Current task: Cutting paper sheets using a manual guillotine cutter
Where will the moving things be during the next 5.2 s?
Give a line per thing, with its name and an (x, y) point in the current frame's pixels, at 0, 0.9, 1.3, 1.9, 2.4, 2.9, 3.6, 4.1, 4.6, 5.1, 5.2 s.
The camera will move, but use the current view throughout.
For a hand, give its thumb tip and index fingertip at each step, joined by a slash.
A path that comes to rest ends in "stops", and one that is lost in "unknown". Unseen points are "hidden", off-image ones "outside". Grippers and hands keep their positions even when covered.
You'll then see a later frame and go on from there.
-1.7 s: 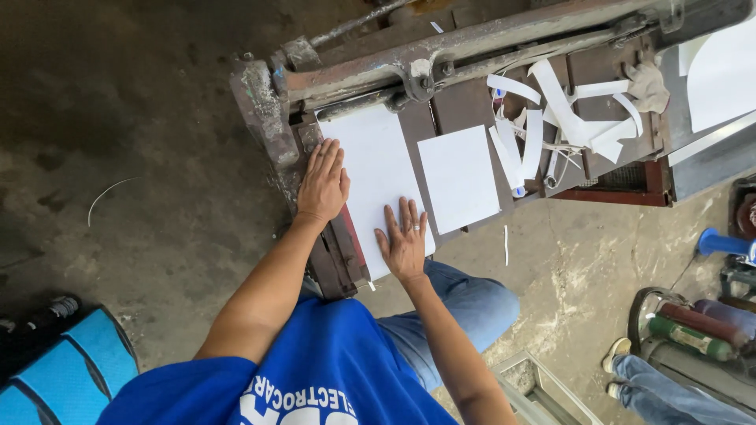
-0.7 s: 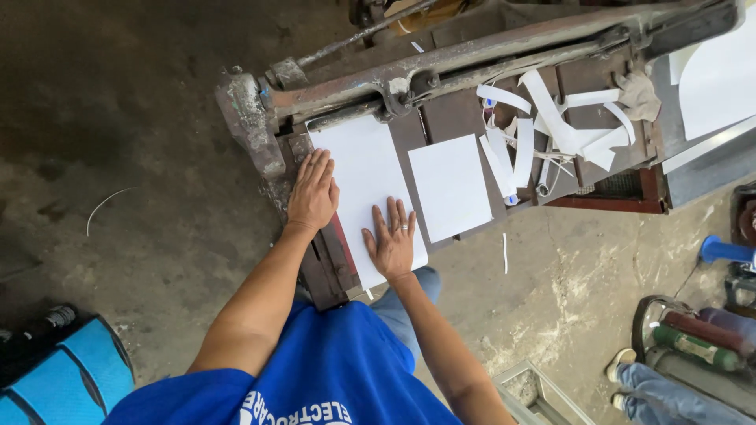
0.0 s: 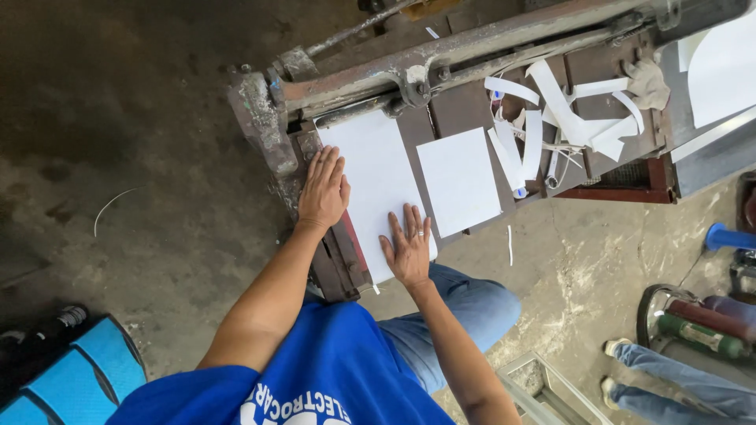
right hand: (378, 235)/(388, 211) (375, 227)/(385, 203) (377, 234)/(387, 209) (374, 226)/(383, 201) (371, 222)/(380, 197) (376, 232)/(386, 207) (366, 218)/(375, 192) (364, 211)/(373, 185) (371, 225)/(380, 201) stops

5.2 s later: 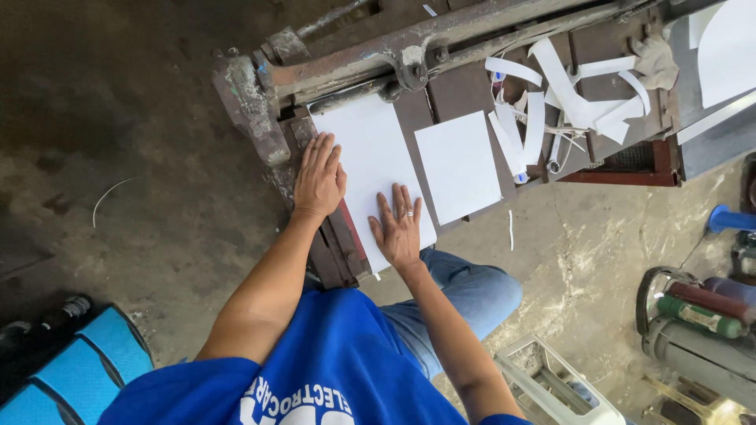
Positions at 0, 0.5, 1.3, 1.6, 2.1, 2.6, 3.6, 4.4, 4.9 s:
right hand: (367, 218)/(377, 192) (365, 213)/(374, 187) (375, 225)/(386, 199) (373, 221)/(384, 195) (370, 214)/(381, 188) (373, 216)/(382, 192) (376, 213)/(384, 189) (381, 219)/(389, 196) (381, 226)/(388, 202)

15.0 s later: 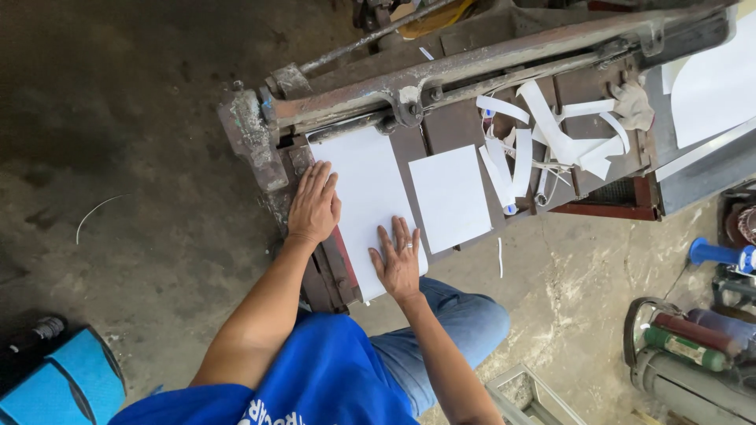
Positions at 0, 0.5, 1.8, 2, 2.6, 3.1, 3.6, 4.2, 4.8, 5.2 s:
right hand: (368, 248)/(377, 225) (363, 240)/(373, 215) (363, 241)/(372, 217) (362, 240)/(372, 217) (372, 250)/(381, 226) (369, 248)/(380, 224) (360, 239)/(370, 216) (373, 244)/(382, 224) (369, 240)/(377, 218) (362, 232)/(371, 210)

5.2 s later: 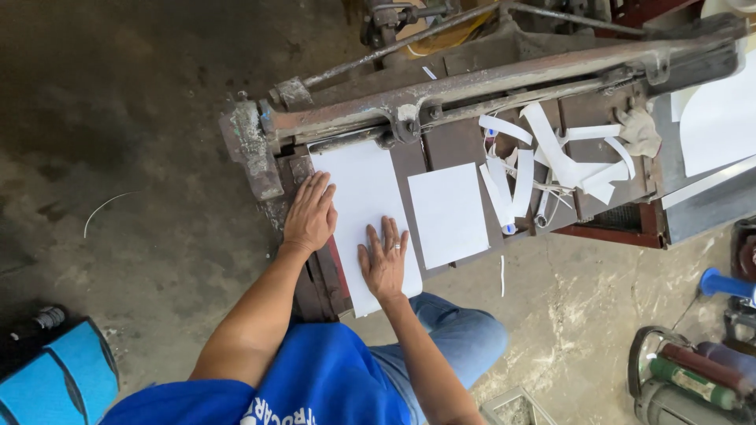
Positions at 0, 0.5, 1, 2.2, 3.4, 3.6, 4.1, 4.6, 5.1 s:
right hand: (358, 246)/(367, 225) (359, 249)/(370, 228) (369, 268)/(379, 244) (369, 265)/(381, 242) (354, 247)/(365, 226) (355, 248)/(366, 227) (366, 270)/(376, 246) (359, 253)/(371, 229) (359, 255)/(371, 231)

